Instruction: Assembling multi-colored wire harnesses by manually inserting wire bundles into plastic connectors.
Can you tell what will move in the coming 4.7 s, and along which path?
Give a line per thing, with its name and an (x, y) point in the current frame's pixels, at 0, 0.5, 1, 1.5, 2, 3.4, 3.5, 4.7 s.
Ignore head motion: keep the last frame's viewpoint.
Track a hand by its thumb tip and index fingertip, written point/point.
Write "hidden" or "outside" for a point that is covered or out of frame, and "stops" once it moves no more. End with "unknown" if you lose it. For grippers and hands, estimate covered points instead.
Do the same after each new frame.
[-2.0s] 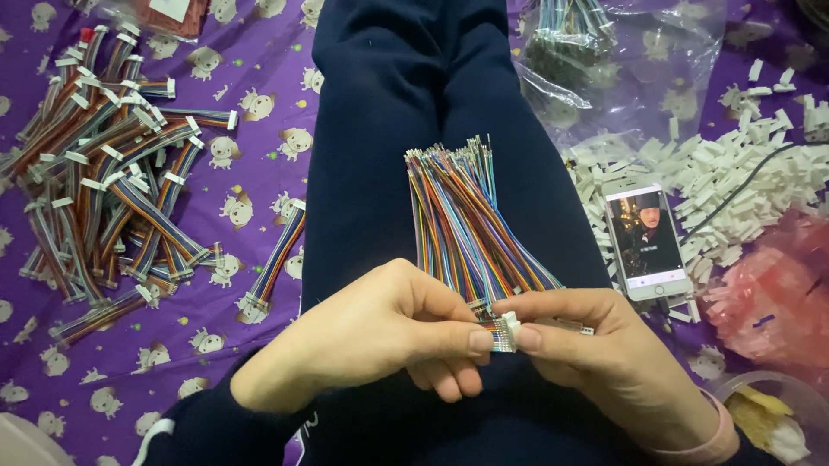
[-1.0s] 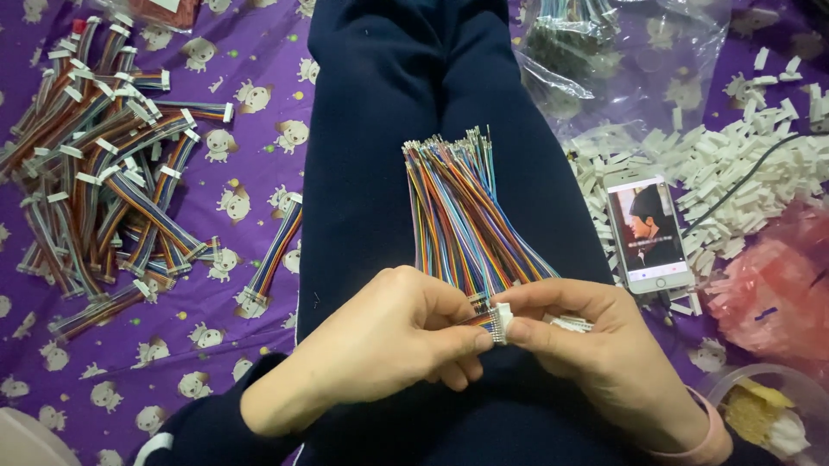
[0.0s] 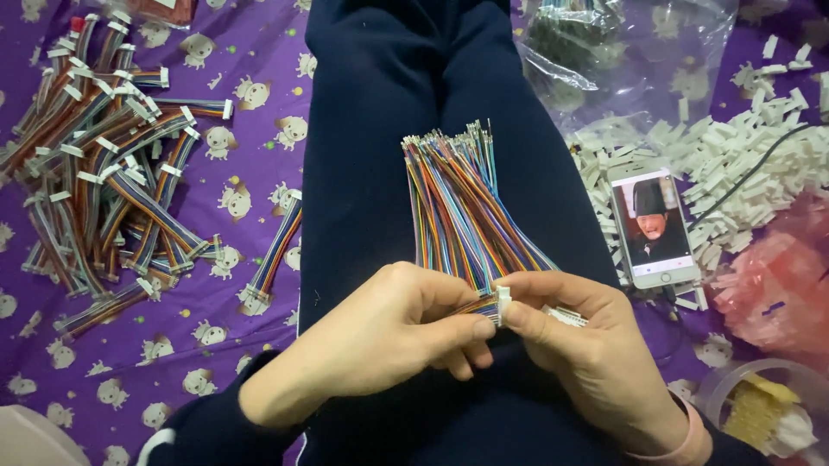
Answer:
rainbow ribbon cable: (477, 308) (474, 322) (479, 318) (476, 334) (472, 340) (330, 332) (327, 336) (271, 262)
white plastic connector: (504, 304) (504, 313) (502, 313) (497, 327) (502, 330) (496, 310) (494, 314) (283, 221)
handful of white plastic connectors: (565, 316) (566, 318) (562, 318) (558, 331) (565, 328) (550, 318) (548, 321) hidden
left hand: (485, 328)/(492, 347) (467, 307)/(468, 332) (464, 318)/(464, 328) (474, 323)/(468, 349) (474, 329)/(459, 349) (474, 322)/(464, 328) (474, 323)/(464, 331) (272, 240)/(269, 221)
right hand: (516, 315)/(500, 289) (515, 319)/(495, 302) (512, 326)/(496, 307) (505, 341)/(492, 329) (512, 337)/(499, 329) (507, 320)/(493, 301) (505, 322)/(491, 302) (564, 293)/(567, 255)

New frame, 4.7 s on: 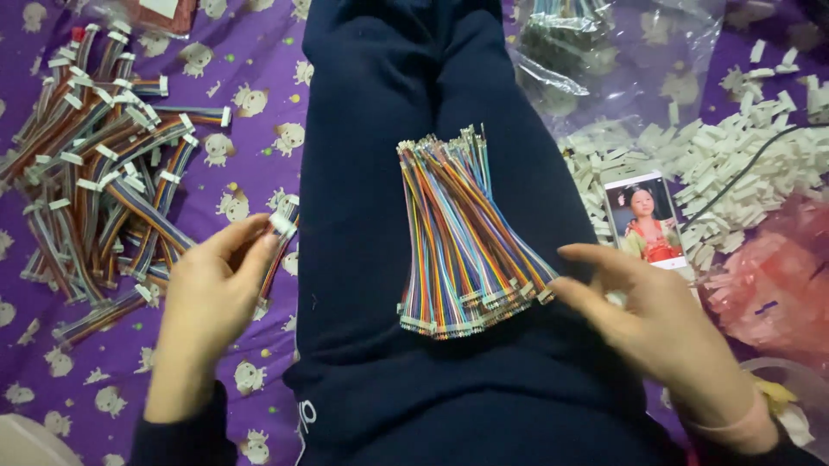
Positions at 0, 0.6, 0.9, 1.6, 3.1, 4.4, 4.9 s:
rainbow ribbon cable: (499, 228) (524, 250) (489, 216) (461, 234) (432, 359) (435, 365) (438, 366)
handful of white plastic connectors: hidden (634, 315) (580, 333) (564, 343) (585, 302) (577, 306) hidden
left hand: (270, 244)/(267, 225) (498, 276)/(500, 274) (514, 288)/(543, 288) (482, 238)/(514, 240) (511, 314)/(521, 323) (515, 318)/(528, 333) (513, 316)/(521, 334)
right hand: (560, 294)/(563, 256) (577, 315)/(549, 307) (525, 333)/(498, 332) (516, 340)/(502, 344) (526, 291)/(512, 303) (523, 296)/(507, 298) (527, 279)/(482, 291)

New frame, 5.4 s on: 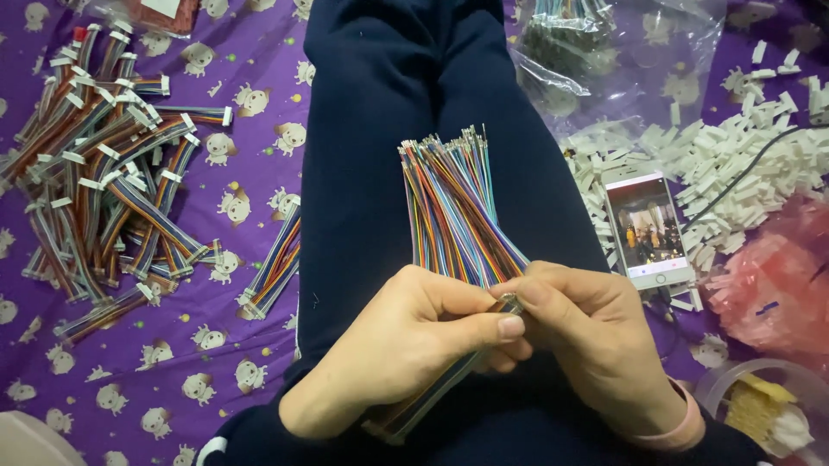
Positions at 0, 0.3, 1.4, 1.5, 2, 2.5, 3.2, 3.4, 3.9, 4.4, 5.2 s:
rainbow ribbon cable: (443, 378) (442, 380) (495, 316) (498, 326) (500, 337) (506, 380) (491, 346) (493, 345) (490, 338) (482, 337) (478, 331)
white plastic connector: hidden hidden (528, 290) (528, 299) (496, 322) (501, 352) (512, 338) (512, 336) (509, 333) (502, 332) (494, 329)
handful of white plastic connectors: hidden hidden (559, 326) (558, 331) (562, 364) (578, 361) (578, 333) (578, 332) (576, 330) (568, 331) (559, 336)
left hand: (514, 326)/(526, 338) (516, 333)/(524, 353) (493, 331)/(501, 348) (494, 339)/(500, 356) (494, 351)/(511, 356) (489, 389)/(506, 393) (483, 357)/(478, 378) (486, 353)/(478, 377) (482, 351)/(475, 373) (481, 358)/(475, 375) (476, 344)/(467, 366)
right hand: (526, 291)/(490, 302) (517, 308)/(495, 309) (548, 274)/(504, 250) (550, 271)/(505, 264) (526, 319)/(481, 261) (512, 369)/(470, 359) (527, 341)/(504, 336) (527, 339)/(504, 334) (524, 335)/(502, 331) (518, 336)/(501, 325) (507, 339)/(489, 322)

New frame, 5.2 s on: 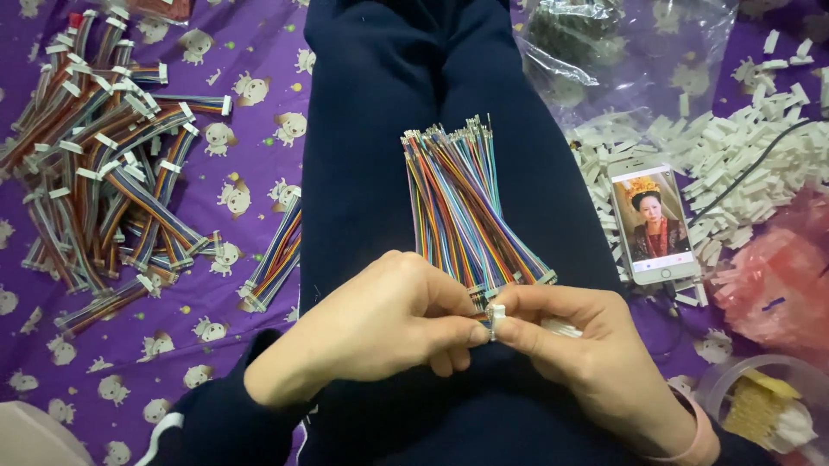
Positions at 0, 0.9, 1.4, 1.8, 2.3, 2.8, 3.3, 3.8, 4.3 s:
rainbow ribbon cable: (479, 322) (479, 326) (488, 319) (481, 320) (478, 309) (474, 308) (336, 336) (279, 252) (285, 275)
rainbow ribbon cable: hidden hidden hidden hidden hidden hidden (491, 221) (494, 217) (511, 194)
white plastic connector: (496, 321) (506, 315) (510, 310) (504, 314) (507, 308) (495, 307) (495, 310) (378, 260) (279, 217)
handful of white plastic connectors: (562, 329) (568, 316) (569, 317) (561, 322) (564, 317) (554, 317) (555, 317) (574, 322) (594, 328)
left hand: (478, 336)/(468, 358) (474, 309)/(476, 329) (478, 317)/(472, 326) (480, 317)/(466, 339) (481, 323)/(466, 332) (481, 317)/(466, 332) (475, 312)/(457, 326) (257, 226)/(240, 188) (530, 290)/(554, 290)
right hand: (509, 332)/(491, 314) (519, 319)/(501, 308) (522, 316)/(504, 306) (511, 323)/(501, 312) (518, 316)/(503, 302) (508, 314)/(495, 302) (507, 313)/(492, 307) (539, 292)/(541, 265) (534, 331)/(513, 316)

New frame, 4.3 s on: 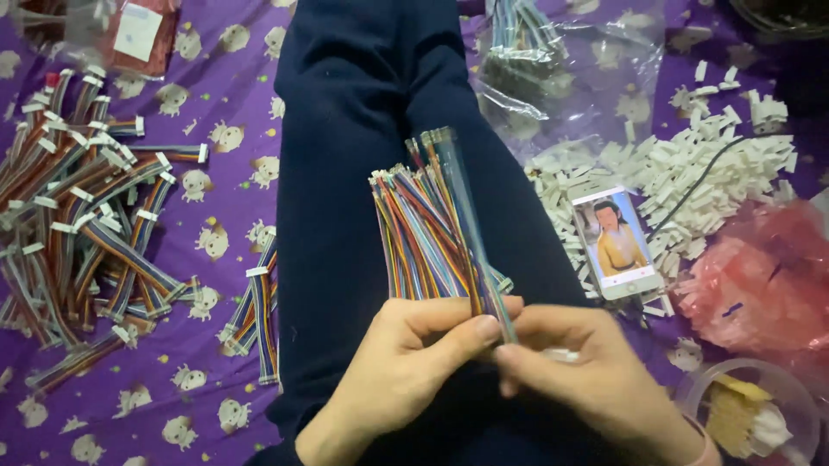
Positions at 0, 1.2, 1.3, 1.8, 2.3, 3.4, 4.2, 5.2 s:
rainbow ribbon cable: (466, 239) (403, 295) (378, 327) (413, 396) (419, 399) (418, 402) (478, 314) (472, 368)
handful of white plastic connectors: (561, 355) hidden hidden hidden (567, 329) (555, 332) (529, 346) (518, 348)
left hand: (491, 328)/(516, 324) (371, 215)/(410, 194) (393, 232)/(430, 220) (486, 336)/(500, 351) (495, 345)/(504, 354) (488, 344)/(500, 360) (477, 329)/(482, 324) (464, 380)/(480, 386)
right hand: (506, 362)/(486, 348) (440, 407)/(415, 411) (466, 398)/(432, 372) (516, 302)/(472, 313) (507, 310)/(486, 327) (501, 313)/(475, 327) (514, 293)/(489, 290) (478, 358)/(458, 351)

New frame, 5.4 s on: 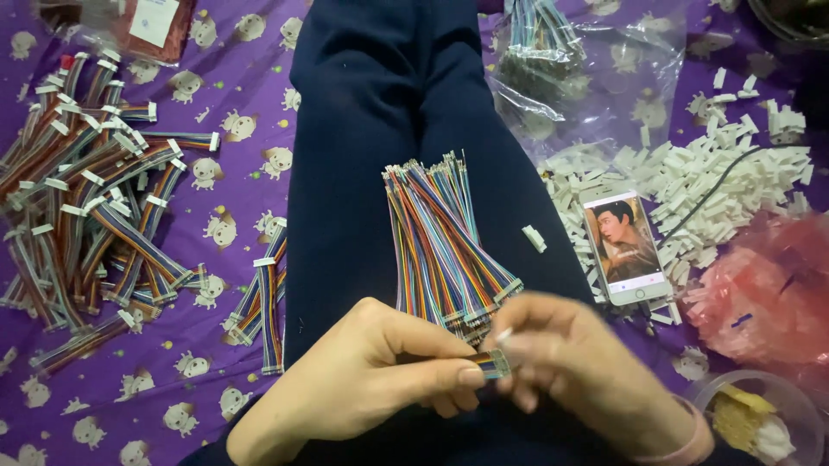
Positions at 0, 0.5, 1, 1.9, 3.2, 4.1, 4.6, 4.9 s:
white plastic connector: (503, 337) (515, 252) (502, 353) (498, 345) (500, 349) (501, 353) stops
handful of white plastic connectors: (528, 346) (534, 341) (540, 336) (547, 335) (548, 337) (553, 345) stops
left hand: (473, 375)/(484, 388) (478, 376)/(488, 385) (478, 380)/(483, 397) (470, 368)/(463, 392) (471, 368)/(464, 388) (472, 379)/(459, 405) stops
right hand: (509, 344)/(497, 343) (521, 262)/(523, 258) (513, 348)/(485, 338) (511, 346)/(481, 329) (513, 348)/(488, 333) (514, 362)/(491, 343) stops

